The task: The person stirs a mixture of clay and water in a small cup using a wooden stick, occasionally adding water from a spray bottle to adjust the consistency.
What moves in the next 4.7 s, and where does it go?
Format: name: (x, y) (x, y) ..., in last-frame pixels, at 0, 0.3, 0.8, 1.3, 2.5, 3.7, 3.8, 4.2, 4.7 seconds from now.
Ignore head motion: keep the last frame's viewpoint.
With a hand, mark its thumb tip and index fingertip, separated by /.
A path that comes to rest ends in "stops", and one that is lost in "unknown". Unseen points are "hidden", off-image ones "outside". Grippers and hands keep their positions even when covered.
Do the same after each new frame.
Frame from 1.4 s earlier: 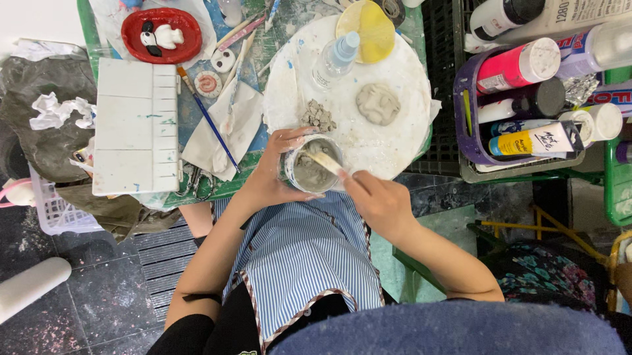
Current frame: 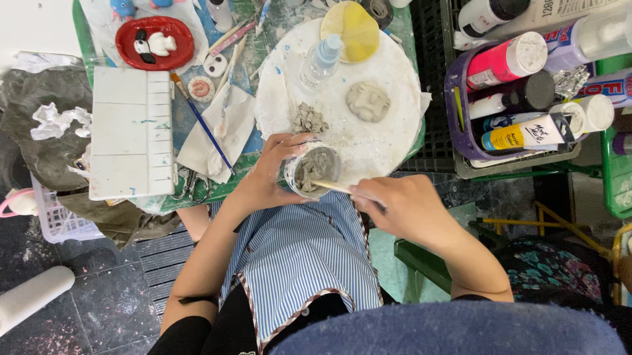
flat wooden stirring stick: (334, 186) (321, 184) (345, 166) (347, 182) (339, 163) (347, 185) (347, 181) (343, 164) (337, 180)
left hand: (310, 201)/(304, 148) (312, 201)/(305, 147) (315, 201)/(310, 150) (318, 204)/(322, 152) (321, 200)/(311, 142) (317, 202)/(308, 142) (316, 202)/(308, 141) (314, 205)/(313, 145) (315, 204)/(314, 145)
right hand: (358, 199)/(357, 191) (345, 202)/(338, 192) (376, 188)/(367, 173) (373, 192)/(358, 181) (360, 170)/(357, 159) (388, 205)/(368, 185) (387, 205)/(371, 184) (384, 191)/(365, 167) (384, 208)/(357, 187)

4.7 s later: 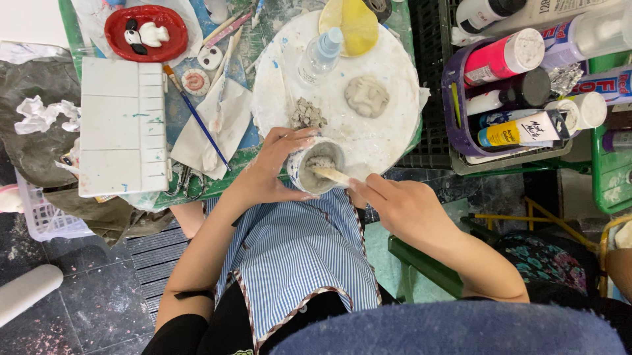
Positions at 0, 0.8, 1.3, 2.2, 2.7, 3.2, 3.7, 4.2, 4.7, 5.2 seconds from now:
flat wooden stirring stick: (334, 176) (337, 170) (342, 188) (352, 176) (342, 187) (341, 180) (340, 157) (338, 180) (345, 185) (341, 169)
left hand: (311, 200)/(312, 140) (311, 202)/(316, 141) (314, 202)/(318, 144) (315, 204)/(323, 148) (316, 202)/(318, 144) (314, 196)/(319, 136) stops
right hand: (381, 204)/(354, 183) (376, 202)/(355, 180) (375, 208)/(358, 193) (379, 176)/(370, 172) (364, 186)/(353, 186) (365, 186)/(356, 175) (373, 183)/(358, 166) (363, 209)/(350, 189) (385, 216)/(362, 194) (368, 175)/(366, 174)

